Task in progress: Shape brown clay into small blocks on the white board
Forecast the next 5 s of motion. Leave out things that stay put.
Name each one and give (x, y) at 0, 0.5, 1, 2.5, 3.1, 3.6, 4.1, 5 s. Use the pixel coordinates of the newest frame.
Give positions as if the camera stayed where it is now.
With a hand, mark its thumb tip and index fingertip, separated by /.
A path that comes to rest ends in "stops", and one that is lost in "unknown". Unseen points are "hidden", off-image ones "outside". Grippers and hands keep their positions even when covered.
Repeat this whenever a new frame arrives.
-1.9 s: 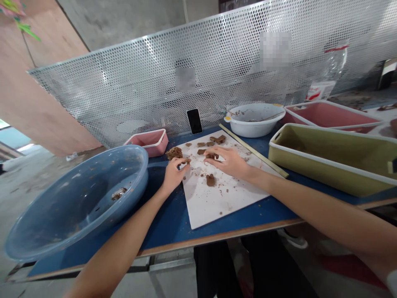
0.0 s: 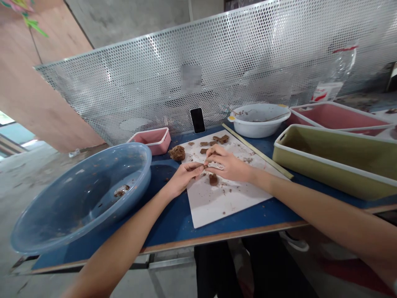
small brown clay scrap: (206, 166) (209, 161) (213, 158) hidden hidden hidden hidden hidden
left hand: (205, 167)/(206, 169) (195, 161)/(199, 160) (192, 163)/(197, 161) (216, 188)/(214, 166) stops
right hand: (206, 168)/(206, 167) (208, 164)/(207, 163) (213, 160)/(213, 161) (219, 178)/(214, 179) (218, 180)/(216, 183) (218, 180)/(216, 183) (218, 183)/(214, 182) (218, 180)/(216, 183)

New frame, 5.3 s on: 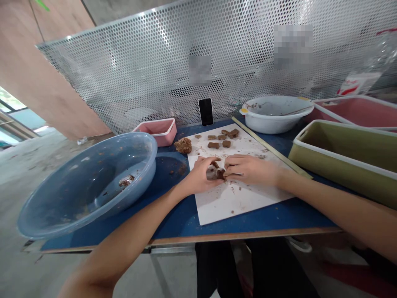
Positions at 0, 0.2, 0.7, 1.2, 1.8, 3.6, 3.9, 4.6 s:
right hand: (226, 176)/(227, 181) (227, 177)/(225, 177) (228, 175)/(226, 177) (227, 177)/(226, 178) (235, 174)/(228, 178) unknown

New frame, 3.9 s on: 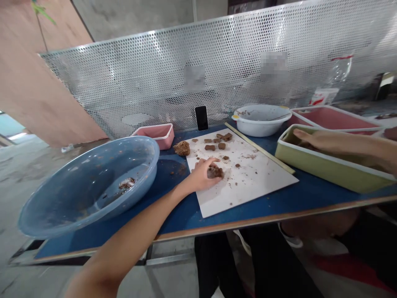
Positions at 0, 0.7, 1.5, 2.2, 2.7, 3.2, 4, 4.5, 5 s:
left hand: (221, 181)/(221, 162) (224, 178)/(218, 163) (221, 173)/(221, 167) (222, 171)/(223, 174) (222, 171)/(222, 174) (221, 170)/(222, 174) (220, 170)/(222, 174) (211, 171)/(221, 175) (211, 171)/(221, 174)
right hand: (291, 131)/(295, 144) (231, 180)/(222, 175) (230, 179)/(223, 176) (231, 180)/(223, 181) (231, 181)/(223, 179) (231, 181)/(223, 178) stops

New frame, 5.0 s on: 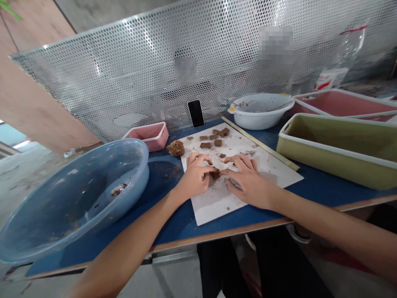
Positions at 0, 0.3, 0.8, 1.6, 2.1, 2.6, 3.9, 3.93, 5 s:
left hand: (206, 173)/(217, 175) (207, 171)/(218, 174) (202, 167)/(212, 164) (199, 167)/(209, 165) (199, 167)/(209, 165) (221, 182)/(212, 160) (210, 175)/(213, 159) (210, 175)/(213, 159) (217, 179)/(215, 160)
right hand: (228, 180)/(222, 177) (229, 177)/(225, 177) (227, 172)/(225, 170) (218, 170)/(222, 175) (218, 171)/(224, 172) (226, 163)/(219, 168) (213, 174)/(214, 177) (213, 174)/(214, 177) (221, 182)/(215, 181)

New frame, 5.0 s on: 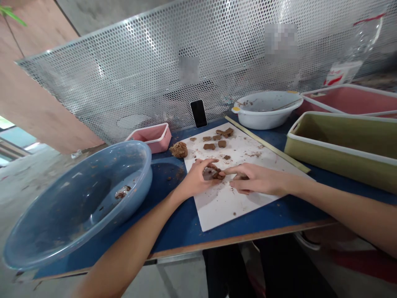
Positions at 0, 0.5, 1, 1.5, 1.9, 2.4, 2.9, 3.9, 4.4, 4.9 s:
left hand: (222, 182)/(219, 162) (222, 183)/(219, 162) (222, 182)/(218, 161) (222, 184)/(216, 159) (222, 182)/(216, 159) (211, 172)/(215, 173) (206, 174)/(218, 179) stops

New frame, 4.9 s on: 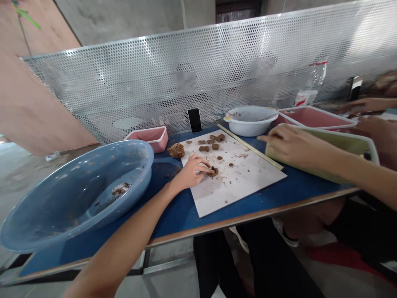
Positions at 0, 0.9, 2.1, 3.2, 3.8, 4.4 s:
left hand: (202, 171)/(214, 173) (203, 173)/(215, 174) (204, 173)/(215, 175) (200, 172)/(213, 168) (213, 177)/(213, 166) (213, 175)/(214, 166)

